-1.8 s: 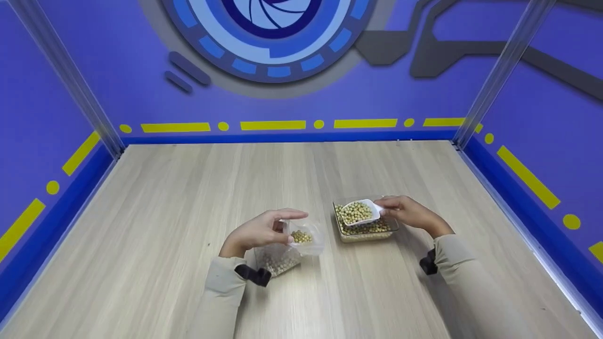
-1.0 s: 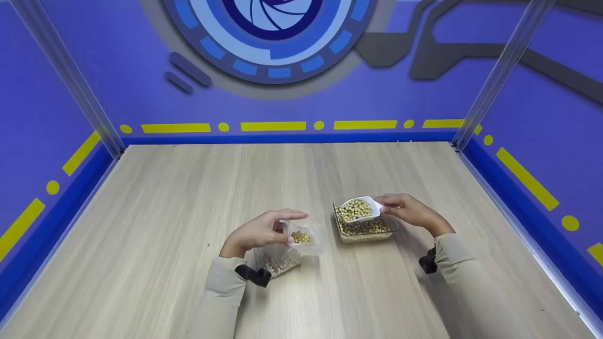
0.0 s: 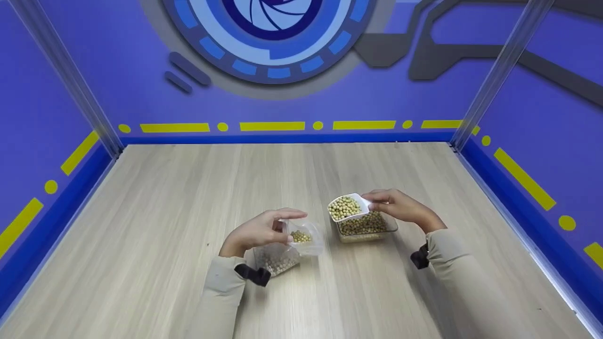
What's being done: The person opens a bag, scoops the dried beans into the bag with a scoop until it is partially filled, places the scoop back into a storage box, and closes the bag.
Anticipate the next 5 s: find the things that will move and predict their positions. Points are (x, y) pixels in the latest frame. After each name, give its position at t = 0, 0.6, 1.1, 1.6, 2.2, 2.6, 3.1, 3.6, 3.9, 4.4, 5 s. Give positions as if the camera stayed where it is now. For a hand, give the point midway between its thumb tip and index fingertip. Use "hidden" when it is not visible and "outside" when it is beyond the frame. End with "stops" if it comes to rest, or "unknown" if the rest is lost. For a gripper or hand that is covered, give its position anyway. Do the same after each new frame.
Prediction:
white plastic scoop: (348, 207) (335, 213) (325, 220) stops
right hand: (366, 207) (352, 211) (344, 216) stops

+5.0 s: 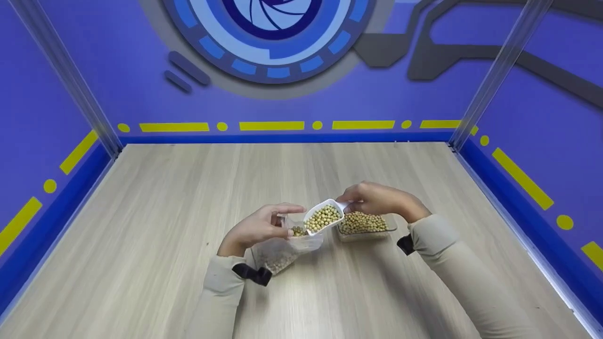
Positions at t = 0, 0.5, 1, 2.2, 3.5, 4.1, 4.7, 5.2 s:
white plastic scoop: (324, 216) (325, 212) (325, 212) (333, 207) (383, 209) (385, 211) (381, 216) (379, 218)
right hand: (345, 215) (346, 209) (345, 209) (354, 204) (399, 206) (399, 207) (396, 213) (396, 219)

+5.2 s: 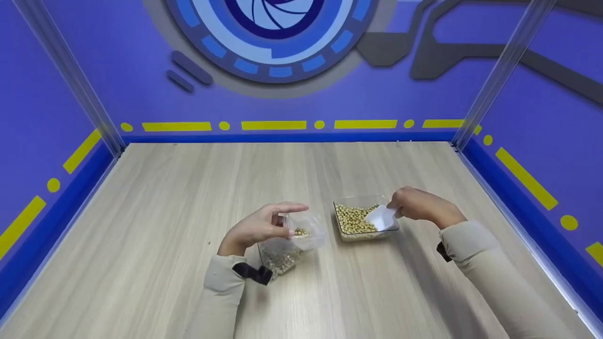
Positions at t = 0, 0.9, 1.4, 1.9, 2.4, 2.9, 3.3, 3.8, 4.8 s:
white plastic scoop: (381, 218) (370, 219) (364, 219) (361, 219) stops
right hand: (398, 219) (393, 222) (381, 218) stops

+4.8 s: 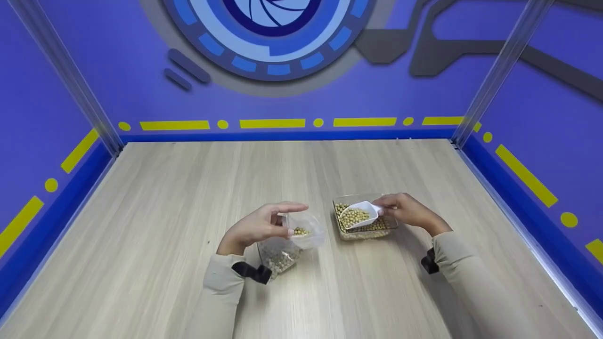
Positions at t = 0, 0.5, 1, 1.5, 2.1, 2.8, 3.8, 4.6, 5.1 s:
white plastic scoop: (359, 215) (359, 215) (360, 213) (360, 207) (355, 201) (334, 208) (328, 214) stops
right hand: (377, 213) (377, 213) (377, 212) (378, 207) (372, 202) (355, 207) (349, 211) stops

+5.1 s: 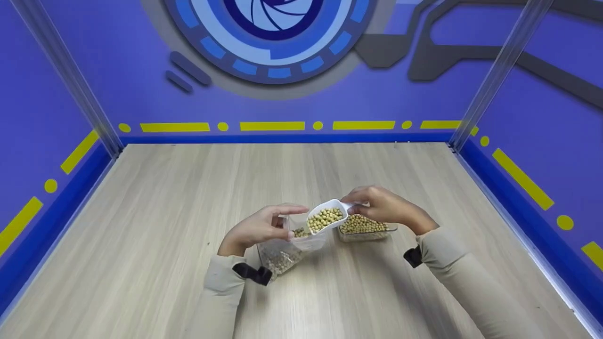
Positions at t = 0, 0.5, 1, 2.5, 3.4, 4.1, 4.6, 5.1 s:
white plastic scoop: (327, 216) (327, 216) (327, 215) (326, 216) (340, 208) (367, 203) (380, 205) (387, 210)
left hand: (304, 226) (304, 226) (304, 227) (303, 227) (301, 223) (282, 219) (289, 222) (292, 224)
right hand: (348, 211) (348, 211) (348, 211) (348, 210) (363, 205) (388, 201) (398, 205) (402, 206)

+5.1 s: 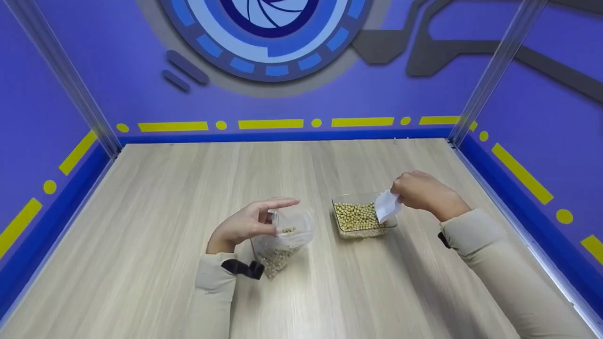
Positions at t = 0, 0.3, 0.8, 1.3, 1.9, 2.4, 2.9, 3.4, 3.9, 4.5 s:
white plastic scoop: (386, 206) (386, 207) (382, 212) (379, 213) (377, 210) (371, 207) (366, 207) (361, 206) (357, 210) (354, 213)
right hand: (402, 202) (400, 202) (397, 203) (393, 208) (391, 207) (386, 206) (382, 204) (378, 206) (376, 209) (373, 215)

